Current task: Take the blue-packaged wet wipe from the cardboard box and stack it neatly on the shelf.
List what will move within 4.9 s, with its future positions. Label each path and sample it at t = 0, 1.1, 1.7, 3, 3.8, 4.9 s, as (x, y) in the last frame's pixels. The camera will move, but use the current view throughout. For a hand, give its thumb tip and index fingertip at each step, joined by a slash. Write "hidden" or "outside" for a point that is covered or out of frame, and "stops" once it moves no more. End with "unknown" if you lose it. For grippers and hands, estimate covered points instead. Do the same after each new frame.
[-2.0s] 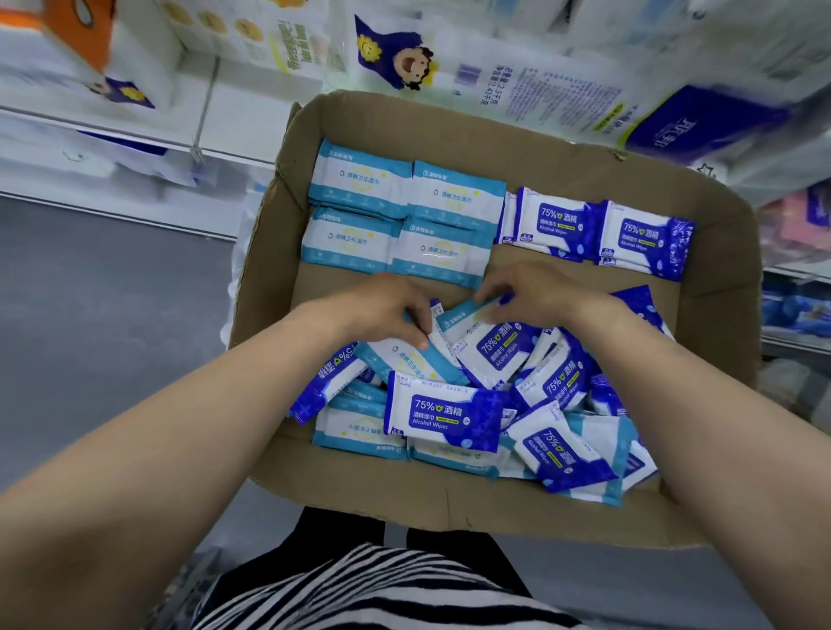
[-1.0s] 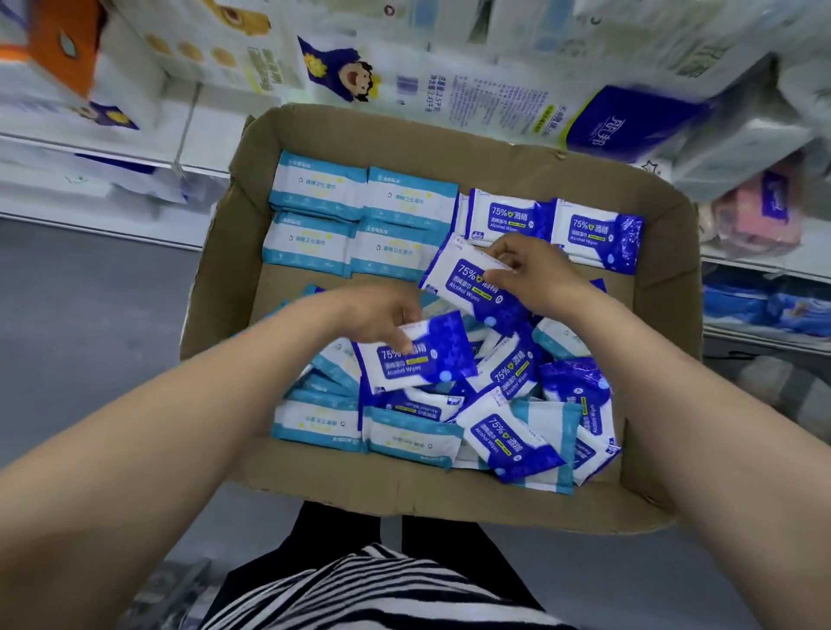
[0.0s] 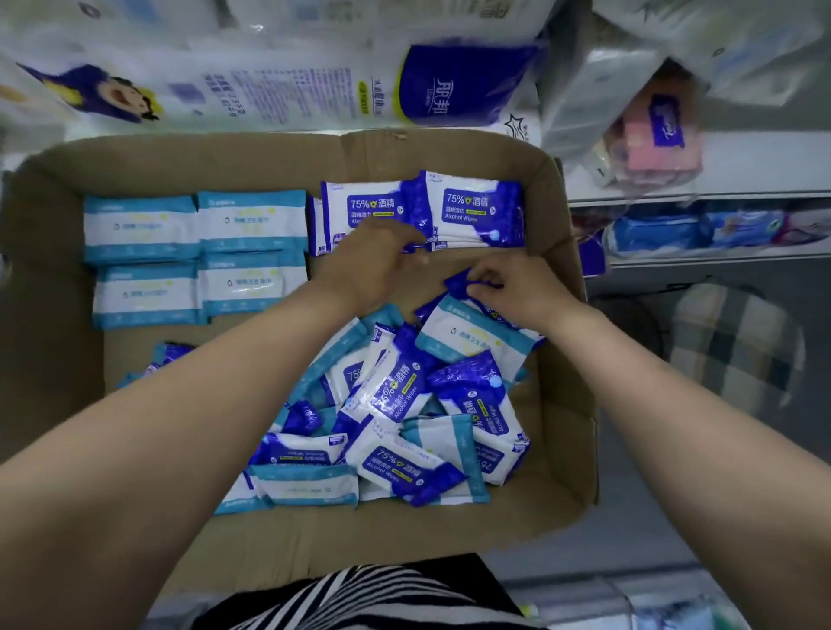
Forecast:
dark blue alcohol wipe pack: (480, 294) (497, 254) (498, 243) (457, 294) (469, 275) hidden
dark blue alcohol wipe pack: hidden (474, 341) (404, 303) (358, 317) (369, 281) (335, 285)
teal wet wipe pack: (474, 338) (474, 338) (474, 338) (474, 338) (474, 338) (386, 299)
teal wet wipe pack: (332, 356) (332, 356) (332, 356) (332, 356) hidden (253, 337)
left hand: (424, 256)/(421, 238) (475, 323)/(476, 301) (396, 295)/(383, 275) (347, 294)/(347, 269) (382, 301)/(385, 278) (271, 329)/(257, 306)
right hand: (470, 288)/(470, 277) (503, 248)/(519, 231) (489, 259)/(504, 238) (458, 299)/(460, 264) (448, 297)/(448, 278) (395, 273)/(396, 279)

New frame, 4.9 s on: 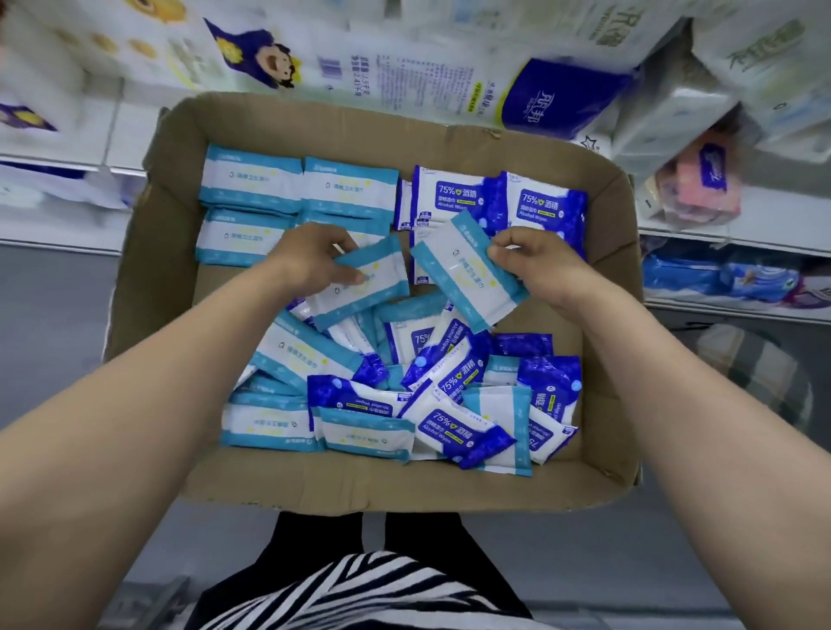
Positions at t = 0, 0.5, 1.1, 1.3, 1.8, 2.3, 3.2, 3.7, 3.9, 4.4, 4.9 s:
teal wet wipe pack: (470, 271) (387, 299) (327, 229) (324, 226) (324, 226) (324, 226) hidden hidden hidden hidden hidden
teal wet wipe pack: (357, 282) (285, 293) (247, 224) (243, 221) (247, 221) (247, 221) (247, 221) hidden hidden hidden hidden
teal wet wipe pack: (301, 353) (301, 353) (301, 353) (301, 353) (327, 301) (321, 273) (350, 248) (347, 170) stops
teal wet wipe pack: hidden hidden (176, 335) (176, 335) (189, 347) (190, 316) (222, 271) (250, 171) stops
dark blue alcohol wipe pack: (215, 357) (215, 357) (215, 357) (215, 357) (215, 357) (215, 357) (215, 357) (215, 357) (215, 357) (240, 369) (340, 269)
dark blue alcohol wipe pack: hidden hidden (330, 337) (330, 337) (330, 337) (330, 337) (330, 337) (330, 337) (330, 337) (337, 317) (451, 243)
left hand: (367, 280)/(356, 260) (297, 288)/(289, 271) (259, 250)/(263, 229) (254, 251)/(255, 229) (232, 335)/(226, 312) (221, 281)/(199, 274) (229, 257)/(252, 229) (266, 211)/(262, 182) (262, 217)/(258, 186) (259, 363)/(240, 332) (351, 256)/(339, 243)
right hand: (487, 247)/(487, 252) (399, 300)/(398, 277) (335, 257)/(337, 235) (284, 312)/(306, 300) (316, 291)/(336, 278) (308, 262)/(327, 254) (344, 230)/(349, 216) (333, 227)/(337, 199) (309, 281)/(328, 251) (329, 306)/(346, 297) (455, 231)/(457, 214)

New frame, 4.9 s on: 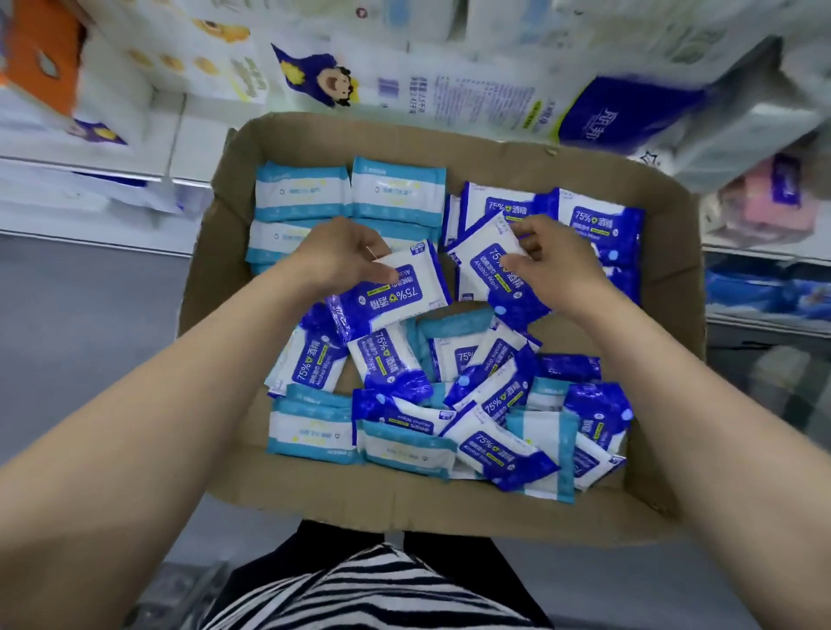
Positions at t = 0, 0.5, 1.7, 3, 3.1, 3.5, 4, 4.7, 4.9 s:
dark blue alcohol wipe pack: (390, 292) (523, 201) (502, 206) stops
dark blue alcohol wipe pack: (500, 266) (602, 220) stops
dark blue alcohol wipe pack: (491, 360) (491, 360) (448, 309) (506, 270) stops
dark blue alcohol wipe pack: (497, 392) (497, 392) (542, 340) (602, 288) stops
teal wet wipe pack: hidden hidden (614, 388) (592, 367) (594, 354) (570, 307) (487, 295) (431, 291) (384, 241)
teal wet wipe pack: (452, 326) (452, 326) hidden (469, 317) (471, 319) (434, 293) (376, 339) (296, 279) (292, 243)
left hand: (399, 278)/(386, 264) (525, 203)/(519, 175) (470, 299)/(459, 289) (481, 311)/(455, 313) (482, 320)/(458, 319) (445, 278)/(433, 276) (389, 310)/(380, 308) (301, 265)/(298, 239) (284, 226)/(281, 196)
right hand: (504, 254)/(506, 236) (626, 207)/(621, 177) (585, 325)/(565, 297) (581, 370)/(586, 352) (584, 359)/(588, 343) (564, 306)/(569, 292) (483, 298)/(487, 281) (426, 279)/(428, 260) (385, 232)/(388, 190)

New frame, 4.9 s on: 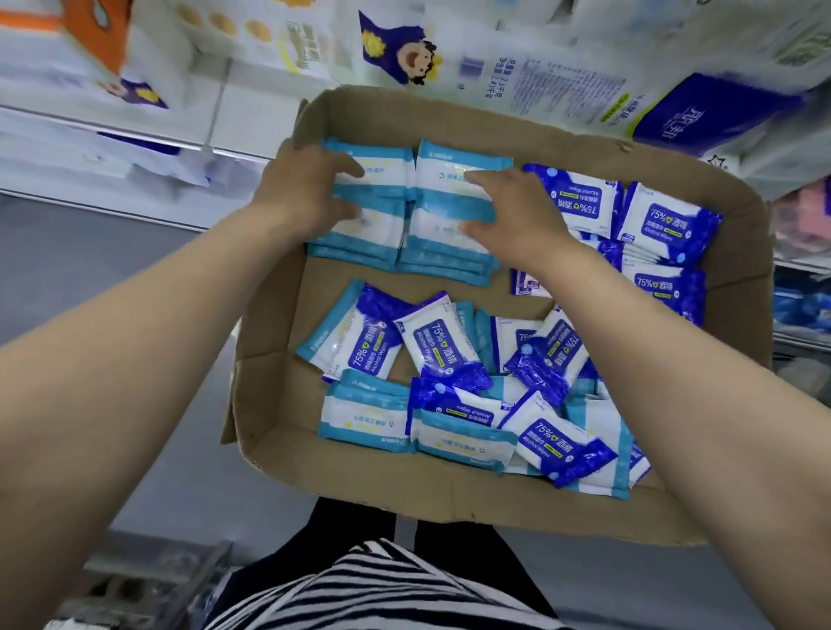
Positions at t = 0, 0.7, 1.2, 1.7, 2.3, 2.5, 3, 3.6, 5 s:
dark blue alcohol wipe pack: (367, 338) (366, 339) (440, 282) (579, 267) (572, 258) (572, 258) (572, 258) (572, 258) hidden
dark blue alcohol wipe pack: (441, 343) (443, 339) (544, 275) (665, 274) (671, 275) (671, 275) (671, 275) (671, 275) hidden
dark blue alcohol wipe pack: (554, 353) (554, 353) (554, 353) (554, 353) (566, 354) (567, 349) (502, 326) (470, 338) (599, 202)
dark blue alcohol wipe pack: (621, 386) (621, 386) (621, 386) (621, 386) (626, 387) (635, 384) (612, 353) (576, 364) (692, 240)
left hand: (360, 205)/(357, 173) (375, 335)/(345, 327) (448, 265)/(440, 253) (595, 257)/(595, 238) (577, 339)/(548, 308) (573, 343)/(556, 323) (511, 310)/(496, 297) (468, 330)/(447, 321) (585, 239)/(586, 211)
right hand: (463, 219)/(467, 176) (439, 341)/(457, 323) (560, 271)/(556, 264) (685, 269)/(677, 244) (628, 396)/(646, 372) (637, 383)/(638, 371) (595, 326)/(594, 320) (577, 370)/(599, 329) (657, 250)/(662, 222)

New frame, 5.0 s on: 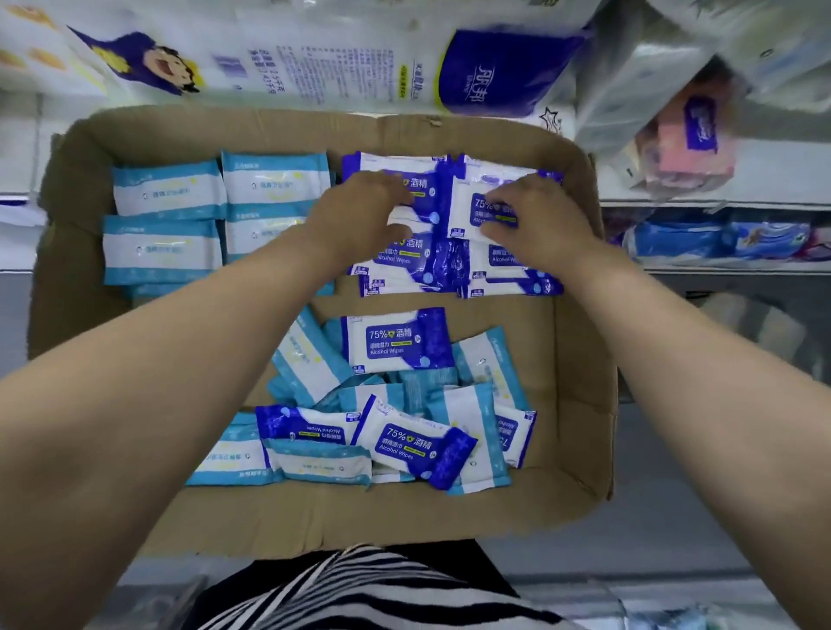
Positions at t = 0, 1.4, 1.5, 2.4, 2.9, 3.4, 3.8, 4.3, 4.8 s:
dark blue alcohol wipe pack: (500, 212) (490, 229) (490, 229) hidden hidden hidden hidden hidden hidden
dark blue alcohol wipe pack: (396, 340) (307, 340) (305, 328) (402, 258) stops
dark blue alcohol wipe pack: (413, 442) (419, 327) (430, 317) (516, 192) stops
teal wet wipe pack: (488, 364) (488, 364) (488, 364) (488, 364) (478, 385) (406, 334) (404, 351) (410, 359) (344, 296)
teal wet wipe pack: (374, 396) (374, 396) (374, 396) (374, 396) (392, 415) (300, 334) (308, 346) (302, 360) (225, 294)
left hand: (408, 227)/(411, 196) (289, 347)/(286, 330) (286, 324)/(284, 311) (426, 299)/(418, 268) (390, 382)/(385, 370) (262, 324)/(272, 320) (288, 336)/(267, 343) (288, 346)/(342, 311) (206, 286)/(213, 261)
right hand: (486, 225)/(493, 192) (418, 330)/(430, 310) (429, 312)/(432, 296) (472, 336)/(489, 305) (482, 381)/(489, 367) (417, 341)/(421, 316) (416, 352)/(418, 300) (398, 359)/(401, 335) (342, 278)/(340, 263)

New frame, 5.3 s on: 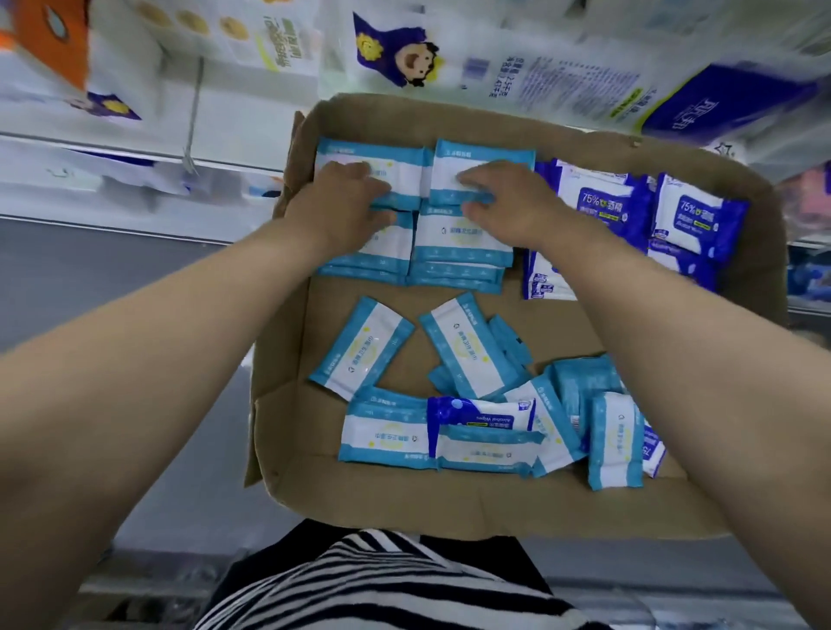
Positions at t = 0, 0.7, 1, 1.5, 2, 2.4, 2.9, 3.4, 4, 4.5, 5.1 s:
teal wet wipe pack: (362, 347) (374, 349) (383, 287) (373, 215) (371, 219) (371, 219) (371, 219) (371, 219) hidden hidden hidden
teal wet wipe pack: (470, 346) (469, 339) (482, 279) (481, 222) (484, 224) (484, 224) (484, 224) (484, 224) hidden hidden hidden
teal wet wipe pack: (506, 343) (506, 343) (506, 343) (506, 343) (483, 374) (494, 366) (486, 354) (487, 348) (485, 232) (486, 172) (494, 185)
teal wet wipe pack: (387, 435) (387, 435) (387, 435) (387, 435) (387, 433) (382, 370) (384, 372) (388, 373) (371, 243) (375, 169) (374, 175)
teal wet wipe pack: hidden hidden (394, 400) (394, 400) (402, 412) (392, 387) (397, 392) (397, 373) (397, 373) (397, 373) (396, 387)
left hand: (392, 212)/(384, 184) (375, 349)/(357, 324) (376, 275)/(368, 258) (383, 255)/(380, 208) (410, 419)/(397, 394) (372, 376)/(358, 335) (391, 380)/(372, 338) (383, 367)/(396, 310) (371, 231)/(361, 202) (387, 218)/(378, 172) (392, 374)/(369, 342)
right hand: (466, 204)/(463, 174) (472, 341)/(480, 325) (492, 277)/(481, 256) (475, 262)/(466, 222) (487, 364)/(491, 351) (502, 379)/(509, 368) (493, 371)/(494, 318) (488, 347)/(491, 326) (498, 219)/(495, 200) (482, 230)/(477, 197) (505, 376)/(504, 365)

